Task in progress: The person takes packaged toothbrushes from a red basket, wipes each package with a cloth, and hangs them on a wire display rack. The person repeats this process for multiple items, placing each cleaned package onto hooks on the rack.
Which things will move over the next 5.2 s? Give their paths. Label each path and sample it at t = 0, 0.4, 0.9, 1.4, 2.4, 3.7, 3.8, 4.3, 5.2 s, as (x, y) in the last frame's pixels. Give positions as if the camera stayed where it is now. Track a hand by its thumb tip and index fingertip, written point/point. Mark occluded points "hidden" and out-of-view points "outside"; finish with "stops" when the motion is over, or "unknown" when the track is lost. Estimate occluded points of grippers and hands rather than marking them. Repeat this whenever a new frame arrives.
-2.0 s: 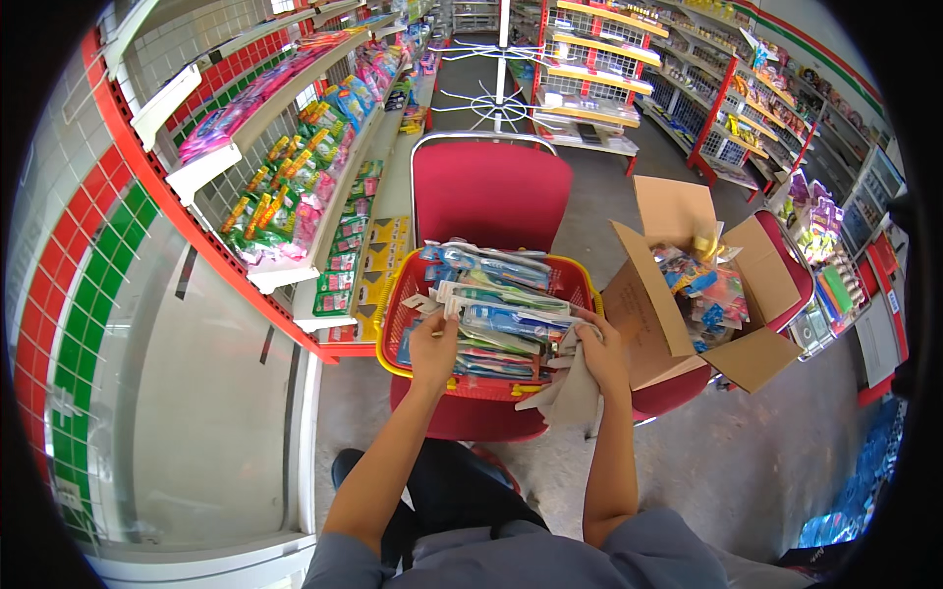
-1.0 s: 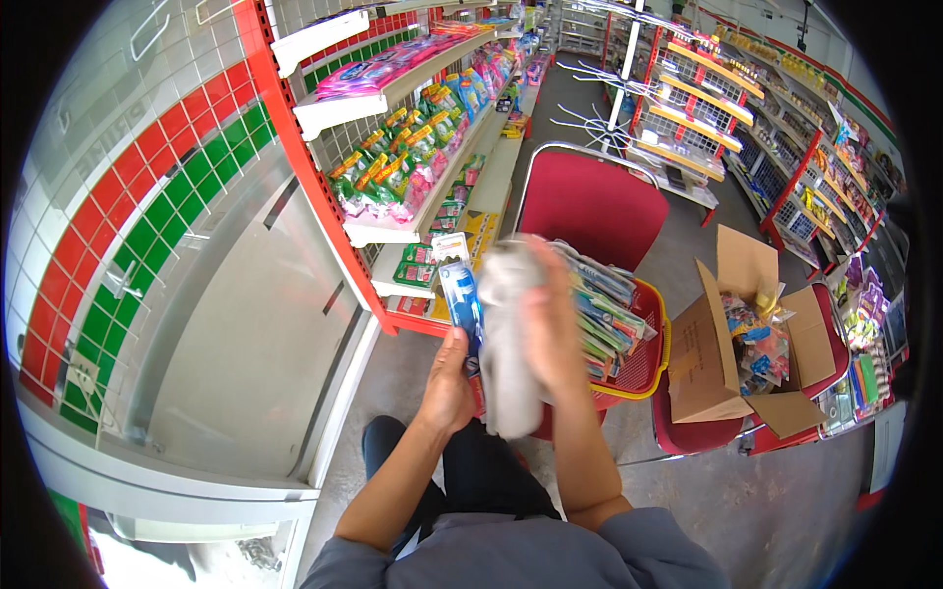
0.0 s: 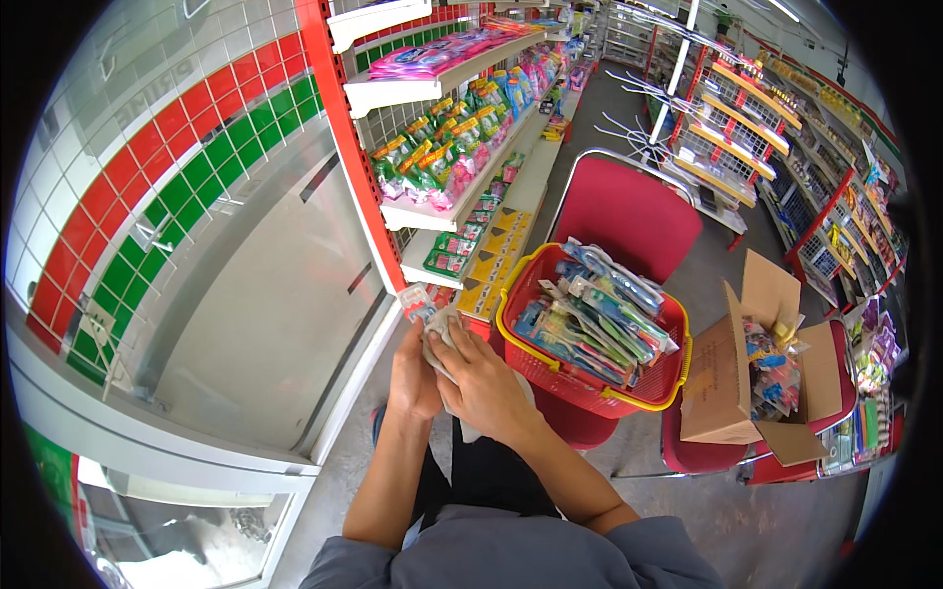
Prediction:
blue toothbrush package: (441, 342) (422, 337) (390, 333) (382, 327) (346, 360) (319, 352) (314, 351) (329, 348) (360, 360)
grey cleaning cloth: (464, 375) (443, 369) (452, 400) (454, 423) (418, 365) (374, 396) (376, 404) (410, 412) (406, 403)
left hand: (417, 318)/(449, 306) (397, 312)/(419, 294) (346, 297)/(365, 275) (331, 299)/(350, 272) (333, 367)/(351, 356) (305, 356)/(322, 346) (302, 355)/(320, 346) (314, 354)/(335, 342) (344, 362)/(364, 352)
right hand: (441, 375)/(436, 330) (441, 396)/(432, 352) (456, 419)/(439, 383) (452, 417)/(447, 394) (399, 352)/(391, 310) (395, 414)/(356, 397) (398, 423)/(362, 405) (404, 384)/(384, 353) (395, 372)/(380, 349)

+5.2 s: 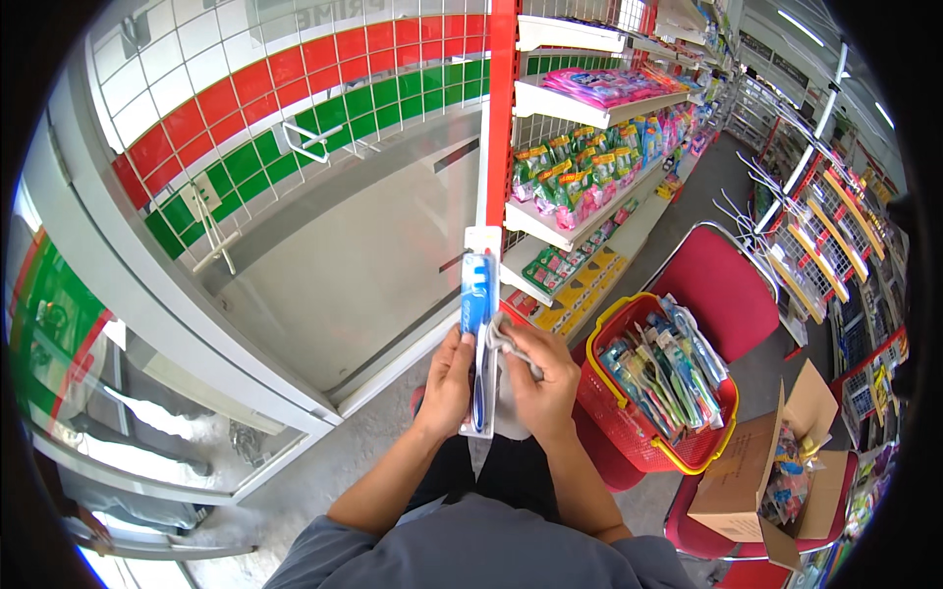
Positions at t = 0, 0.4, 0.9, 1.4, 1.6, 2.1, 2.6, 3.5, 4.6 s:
blue toothbrush package: (479, 333) (503, 352) (469, 313) (429, 291) (451, 303) (473, 302) (448, 300) (450, 292) (463, 307)
grey cleaning cloth: (510, 386) (537, 335) (508, 399) (519, 440) (540, 382) (488, 356) (516, 440) (519, 370) (543, 374)
left hand: (464, 329)/(485, 327) (490, 362)/(510, 357) (455, 321)/(478, 309) (414, 290)/(437, 273) (424, 302)/(461, 294) (420, 306)/(470, 283) (422, 296)/(458, 301) (429, 289)/(455, 274) (432, 304)/(470, 292)
right hand: (509, 355)/(507, 330) (545, 302)/(546, 272) (505, 374)/(500, 349) (506, 411)/(499, 384) (533, 361)/(534, 326) (487, 344)/(469, 313) (496, 422)/(475, 393) (474, 383)/(458, 358) (552, 329)/(565, 295)

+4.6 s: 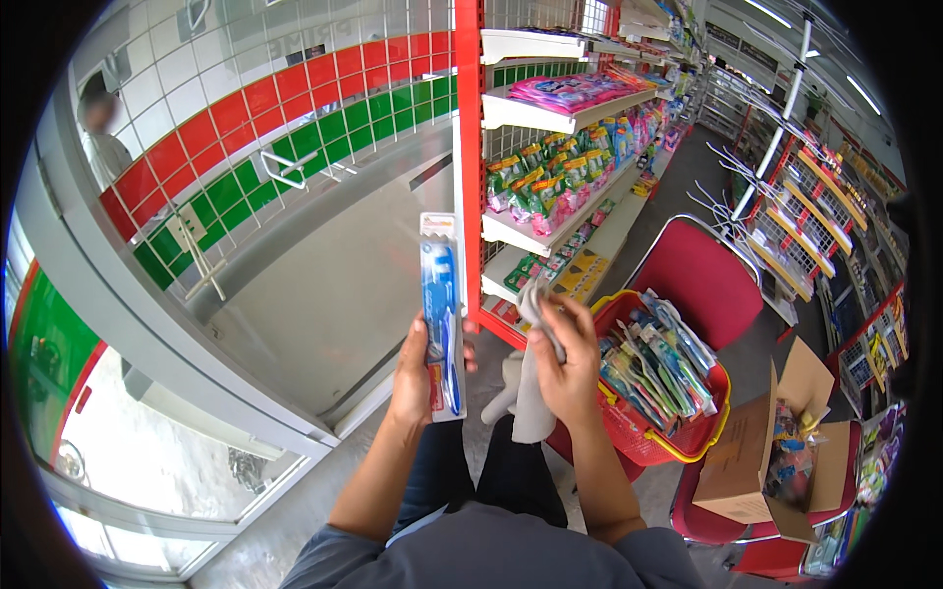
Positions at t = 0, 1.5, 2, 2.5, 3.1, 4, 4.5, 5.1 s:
blue toothbrush package: (443, 318) (476, 368) (479, 373) (459, 366) (457, 382) (416, 350) (382, 343) (355, 311)
grey cleaning cloth: (526, 375) (546, 345) (545, 350) (549, 363) (545, 366) (474, 440) (484, 458) (465, 447)
left hand: (413, 317)/(449, 304) (499, 354)/(493, 302) (498, 362)/(496, 311) (471, 338)/(463, 297) (457, 330)/(471, 307) (384, 303)/(410, 286) (348, 290)/(357, 261) (323, 295)/(318, 258)
right hand: (530, 331)/(540, 298) (532, 293)/(536, 265) (530, 303)/(524, 287) (530, 322)/(525, 309) (540, 311)/(540, 291) (452, 420)/(434, 405) (451, 440)/(453, 419) (413, 405)/(408, 397)

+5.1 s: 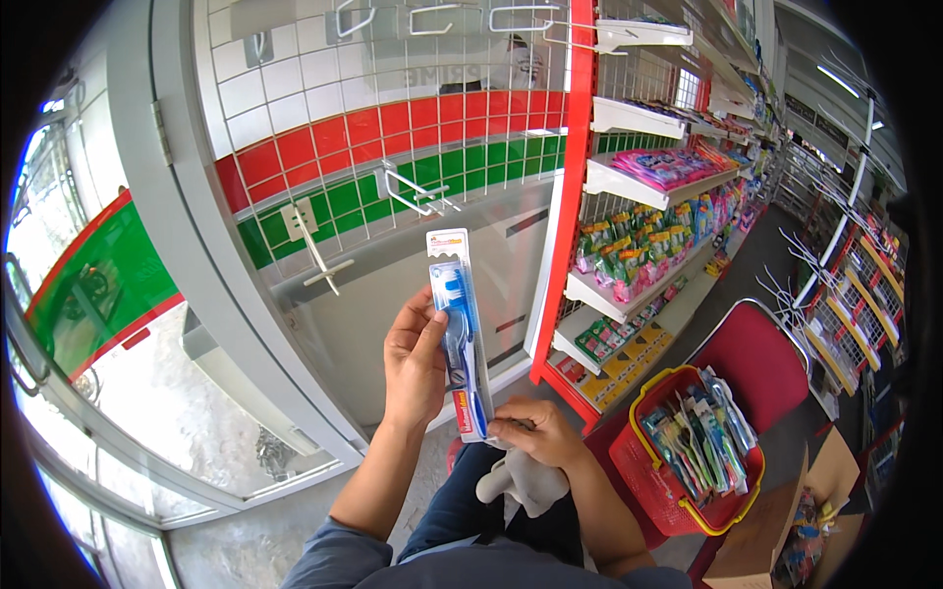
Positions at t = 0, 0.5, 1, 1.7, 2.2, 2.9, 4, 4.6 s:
blue toothbrush package: (460, 336) (383, 280) (321, 269) (298, 166) (302, 151) (289, 128) (293, 123) (275, 116)
grey cleaning cloth: (526, 477) (485, 438) (485, 450) (486, 449) (494, 450) (498, 452) (499, 328) (386, 176)
left hand: (438, 314)/(437, 281) (356, 271)/(360, 244) (299, 268)/(305, 247) (277, 130)/(283, 115) (284, 114)/(282, 100) (265, 85)/(262, 73) (274, 67)/(266, 39) (264, 53)/(268, 44)
right hand: (489, 431)/(485, 423) (440, 379)/(431, 369) (440, 393)/(431, 374) (450, 396)/(440, 382) (460, 395)/(450, 381) (466, 399)/(457, 385) (448, 235)/(432, 209) (283, 93)/(292, 99)

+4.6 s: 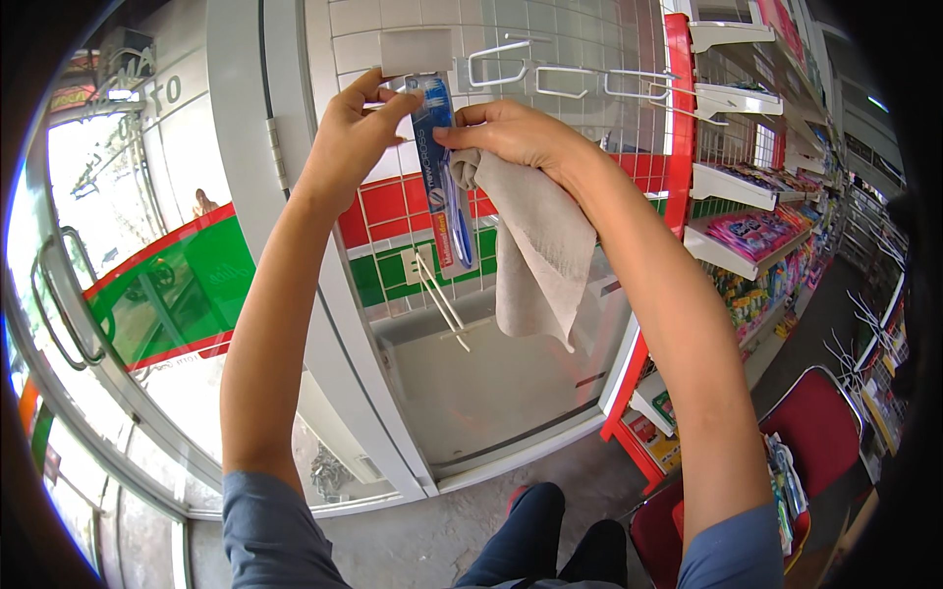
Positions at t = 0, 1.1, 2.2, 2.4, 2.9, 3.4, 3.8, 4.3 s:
blue toothbrush package: (441, 169) (455, 176) (405, 153) (401, 169) stops
grey cleaning cloth: (533, 243) (546, 238) (512, 260) (553, 275) (738, 412) (778, 560) outside outside
left hand: (416, 94)/(410, 83) (400, 64)/(409, 49) (392, 87)/(376, 83) (387, 95)/(359, 79) (452, 198)/(439, 172) (678, 475)/(686, 464) (692, 513)/(696, 508) (698, 520)/(701, 516)
right hand: (433, 141)/(436, 148) (442, 138)/(461, 144) (437, 172)/(450, 166) (479, 163)/(481, 171) (766, 317)/(748, 306) (834, 511)/(830, 499) (773, 552)/(773, 545) (758, 550)/(762, 546)

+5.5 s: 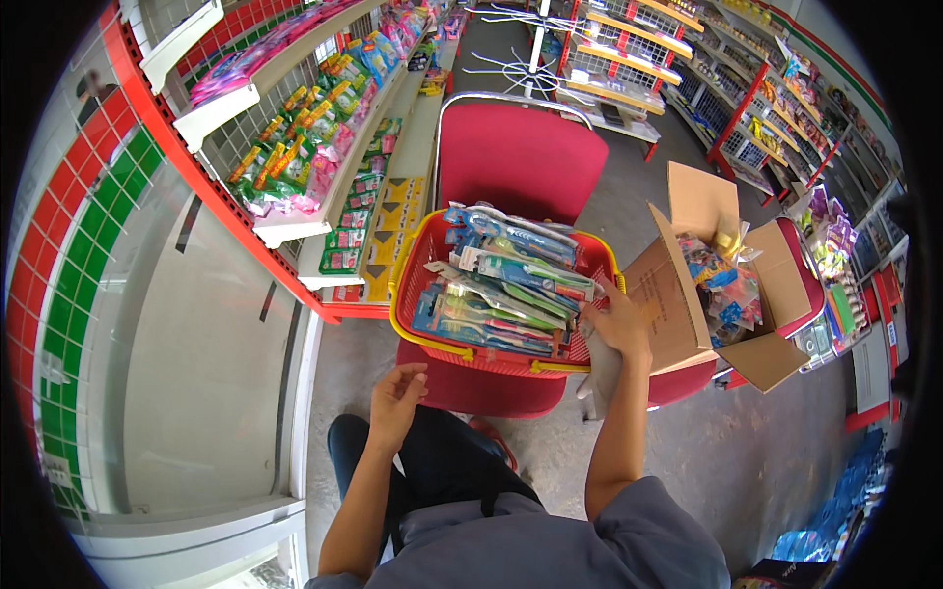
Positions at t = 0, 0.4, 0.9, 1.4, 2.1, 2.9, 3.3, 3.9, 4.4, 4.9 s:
green toothbrush package: (525, 274) (529, 273) (498, 286) (309, 380) (267, 408) (274, 410) (259, 410) (316, 436) (313, 440) (310, 441)
grey cleaning cloth: (601, 371) (602, 372) (604, 397) (455, 448) (298, 443) (328, 461) (330, 484) (280, 449) (296, 454) (283, 452)
left hand: (424, 377)/(426, 368) (418, 380)/(422, 370) (421, 365)/(433, 345) (266, 397)/(284, 351) (233, 429)/(251, 388) (231, 425)/(261, 399) (221, 423)/(243, 410) (260, 425)/(284, 390) (264, 428)/(281, 393) (261, 433)/(265, 402)
right hand: (586, 307)/(598, 285) (585, 303)/(595, 289) (573, 337)/(579, 319) (411, 426)/(411, 396) (286, 441)/(250, 423) (296, 430)/(265, 410) (315, 470)/(285, 458) (295, 462)/(265, 434) (278, 436)/(244, 417) (268, 435)/(238, 428)

